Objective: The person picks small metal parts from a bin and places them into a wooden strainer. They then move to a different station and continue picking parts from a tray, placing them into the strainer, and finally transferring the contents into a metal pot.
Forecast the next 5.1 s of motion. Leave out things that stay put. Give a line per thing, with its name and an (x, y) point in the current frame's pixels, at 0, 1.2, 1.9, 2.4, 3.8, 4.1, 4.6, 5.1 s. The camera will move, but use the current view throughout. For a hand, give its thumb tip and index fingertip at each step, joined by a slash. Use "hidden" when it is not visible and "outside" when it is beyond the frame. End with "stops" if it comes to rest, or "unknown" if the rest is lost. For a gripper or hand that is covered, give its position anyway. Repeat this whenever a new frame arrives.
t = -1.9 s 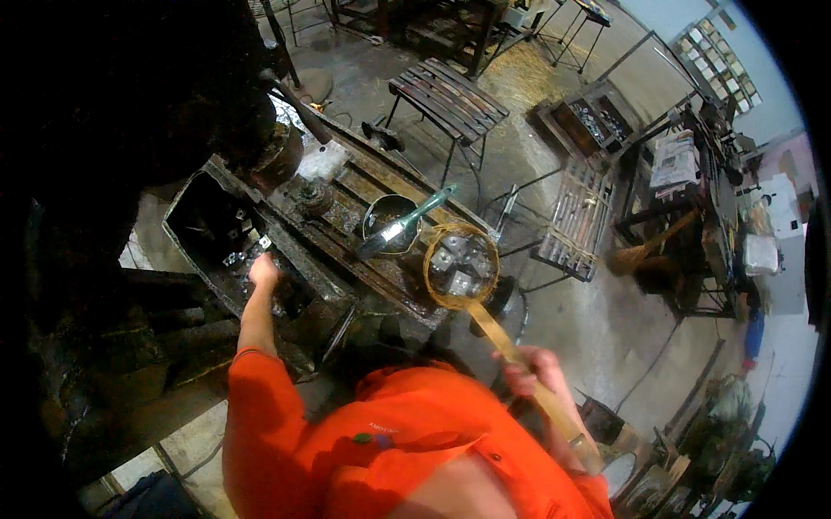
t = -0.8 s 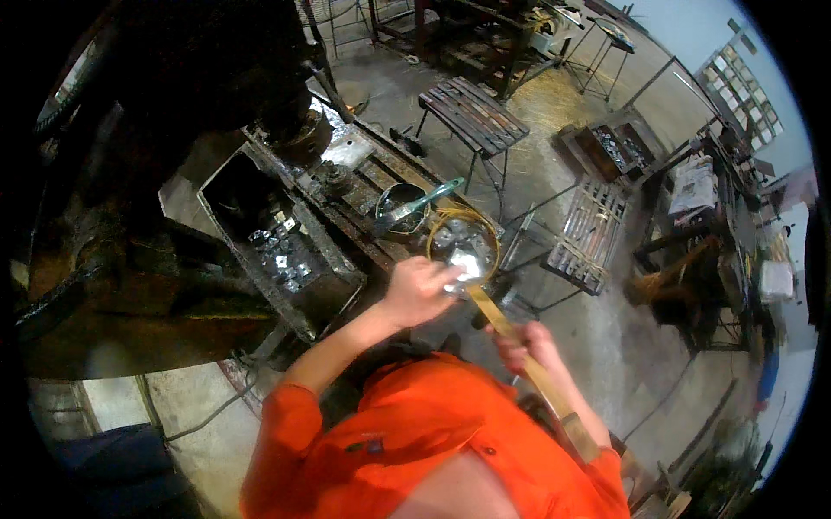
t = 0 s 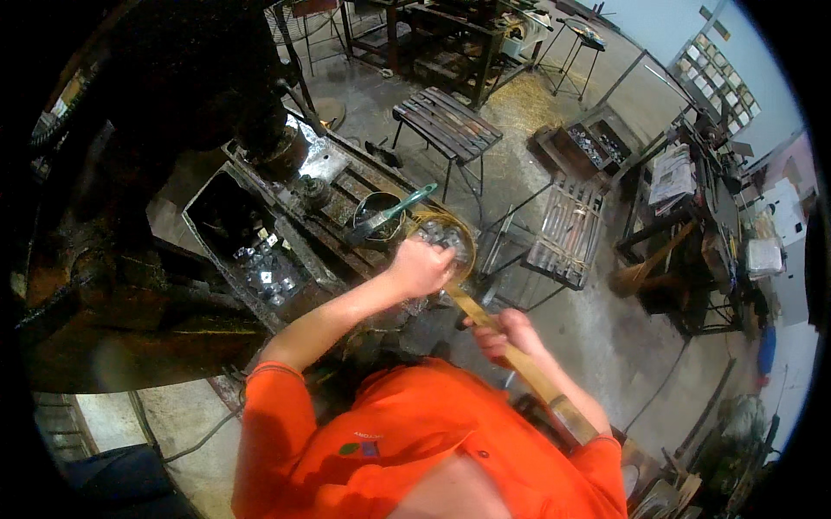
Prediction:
woven strainer with long wooden handle: (461, 298) (449, 296) (585, 383) (630, 497) (579, 500) (570, 505) (591, 492) (562, 507)
bunch of small square metal parts: (444, 247) (438, 249) (611, 342) (655, 485) (603, 489) (594, 489) (608, 488) (585, 489)
left hand: (450, 267)/(449, 253) (468, 305)/(488, 310) (574, 402)/(576, 403) (596, 432)/(596, 432) (621, 473)/(620, 474) (617, 482)/(618, 482) (620, 476)/(620, 477) (615, 481)/(616, 479)
right hand: (496, 318)/(468, 322) (503, 376)/(476, 363) (551, 477)/(549, 466) outside outside/(559, 517) (545, 518)/(546, 514) (561, 516)/(565, 506) outside

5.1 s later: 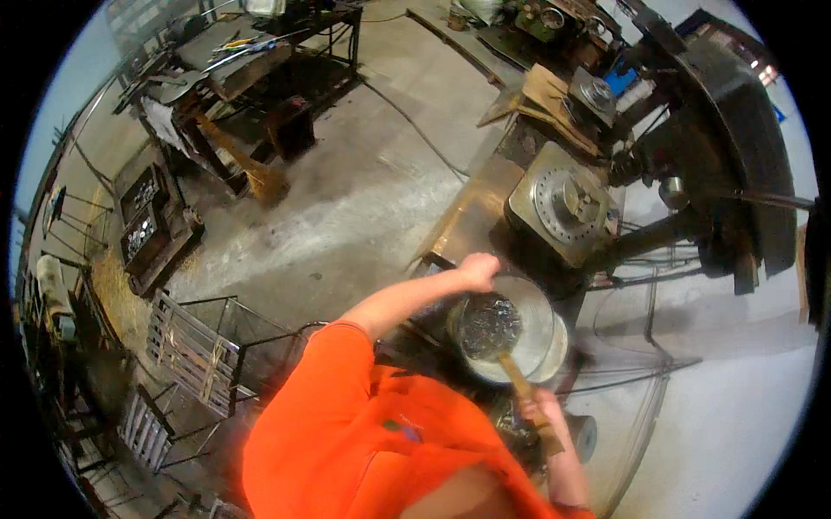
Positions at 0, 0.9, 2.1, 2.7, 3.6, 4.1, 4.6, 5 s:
woven strainer with long wooden handle: (506, 362) (484, 353) (490, 358) (487, 361) (490, 357) (499, 358) (487, 355) (510, 367)
bunch of small square metal parts: (491, 326) (484, 320) (487, 323) (486, 320) (484, 321) (492, 322) (488, 317) (511, 327)
right hand: (530, 393)/(517, 393) (522, 395)/(504, 391) (532, 389)/(514, 388) (521, 388)/(507, 386) (525, 384)/(508, 382) (522, 395)/(507, 392) (514, 378)/(501, 375) (543, 442)/(519, 427)

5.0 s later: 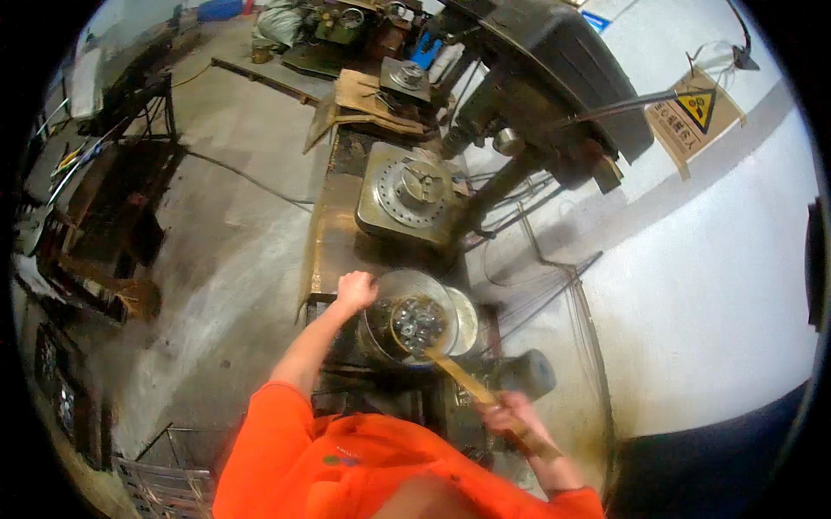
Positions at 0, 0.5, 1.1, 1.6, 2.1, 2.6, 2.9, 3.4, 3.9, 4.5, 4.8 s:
woven strainer with long wooden handle: (436, 357) (446, 377) (437, 381) (442, 381) (449, 382) (446, 381) (442, 381) (437, 380) stops
bunch of small square metal parts: (418, 324) (436, 339) (422, 344) (427, 346) (434, 347) (432, 345) (427, 345) (422, 344) stops
metal bucket: (408, 317) (405, 315) (398, 314) (397, 313) (396, 314) (399, 315) (398, 315) (402, 313) (388, 311) (401, 315) (400, 313)
left hand: (378, 284)/(368, 285) (373, 280)/(363, 281) (367, 278)/(359, 280) (366, 277)/(358, 280) (366, 277)/(358, 279) (369, 277)/(361, 279) (368, 276)/(361, 279) (371, 275)/(365, 276) (362, 272)/(354, 271) (375, 279)/(369, 280) (375, 277)/(368, 280)
right hand: (505, 398)/(477, 399) (505, 444)/(477, 436) (494, 442)/(466, 437) (501, 440)/(474, 438) (504, 433)/(477, 433) (500, 426)/(468, 422) (491, 426)/(466, 423) (477, 425)/(459, 427) (470, 428)/(459, 431) (480, 416)/(466, 422) (482, 416)/(467, 421)

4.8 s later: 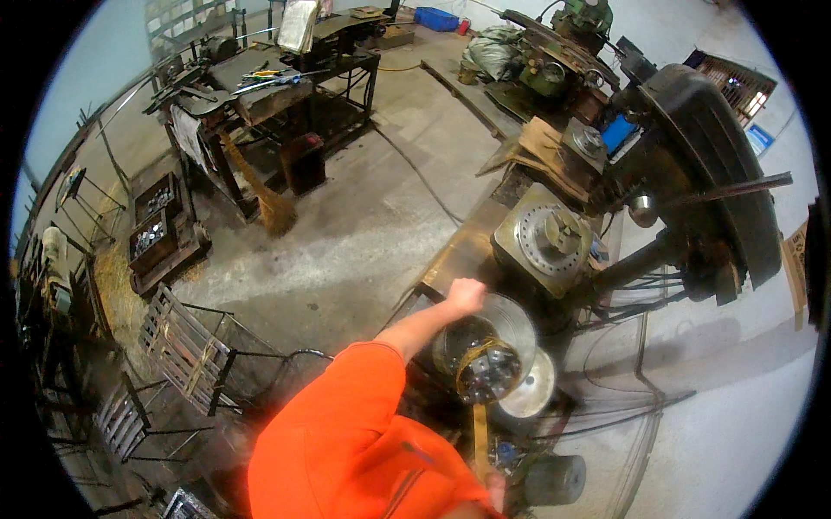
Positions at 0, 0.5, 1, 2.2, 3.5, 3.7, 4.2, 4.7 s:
woven strainer with long wooden handle: (479, 411) (478, 412) (476, 410) (476, 412) (478, 410) (481, 403) (523, 386) (530, 387)
bunch of small square metal parts: (490, 372) (488, 374) (484, 373) (485, 374) (488, 372) (490, 367) (533, 340) (535, 341)
left hand: (481, 298)/(474, 297) (482, 298)/(475, 297) (480, 297)/(474, 296) (482, 296)/(474, 296) (483, 297)/(475, 296) (480, 296)/(476, 295) (487, 298)/(482, 295) (375, 287)/(371, 286)
right hand: (488, 473)/(471, 470) (484, 475)/(469, 471) (486, 474)/(471, 469) (486, 478)/(468, 472) (501, 473)/(474, 455) (509, 465)/(486, 450) (554, 475)/(528, 452) (569, 473)/(540, 452)

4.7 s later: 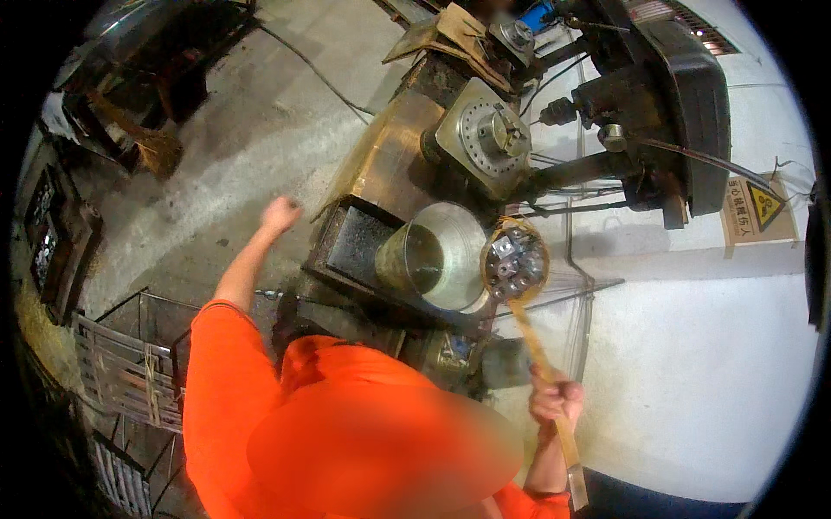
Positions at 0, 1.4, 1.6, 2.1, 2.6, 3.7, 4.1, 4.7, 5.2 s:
woven strainer with long wooden handle: (517, 309) (544, 306) (544, 309) (525, 306) (537, 303) (202, 142) (95, 141) (48, 164) (37, 176)
bunch of small square metal parts: (514, 261) (535, 271) (536, 276) (514, 280) (522, 287) (148, 140) (73, 154) (39, 180) hidden
left hand: (297, 210)/(291, 209) (226, 305)/(227, 304) (230, 289)/(231, 286) (210, 339)/(210, 339) (209, 355)/(211, 354) (144, 317)/(147, 316) (118, 333)/(123, 333) (59, 331)/(62, 330) (57, 321)/(61, 324)
right hand: (573, 386)/(541, 370) (601, 372)/(571, 359) (597, 376)/(568, 361) (585, 356)/(557, 348) (598, 357)/(566, 346) (251, 118)/(235, 143) (115, 108)/(111, 126) (50, 146)/(52, 146) (42, 180)/(44, 177)

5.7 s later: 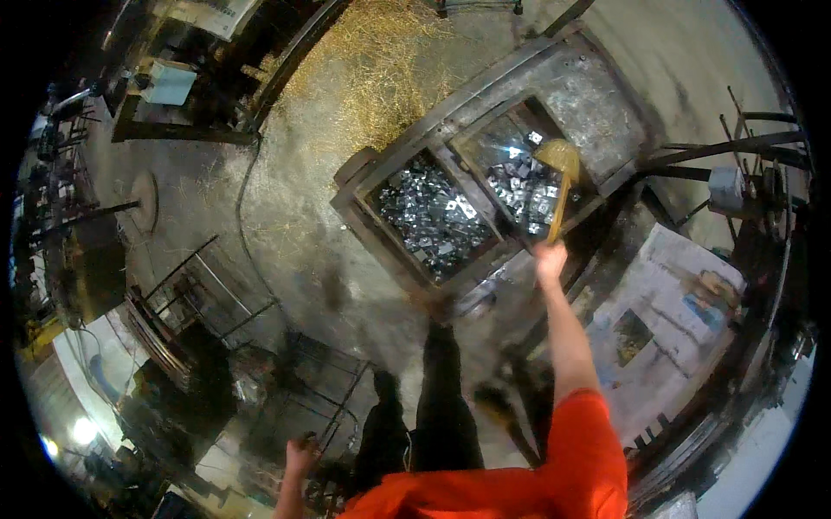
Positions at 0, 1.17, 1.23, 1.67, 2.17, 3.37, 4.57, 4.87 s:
woven strainer with long wooden handle: (564, 188) (233, 298) (238, 317) (265, 366) (227, 384) (200, 473) (219, 509) (216, 513)
left hand: (315, 441)/(317, 438) (324, 511)/(323, 506) (335, 517)/(335, 512) outside outside/(381, 518) (238, 504)/(237, 501) (181, 440)/(181, 433) (180, 434)/(181, 424)
right hand: (539, 244)/(548, 246) (306, 354)/(314, 351) (300, 351)/(307, 348) (307, 379)/(309, 377) (257, 391)/(262, 390) (229, 484)/(232, 488) outside outside

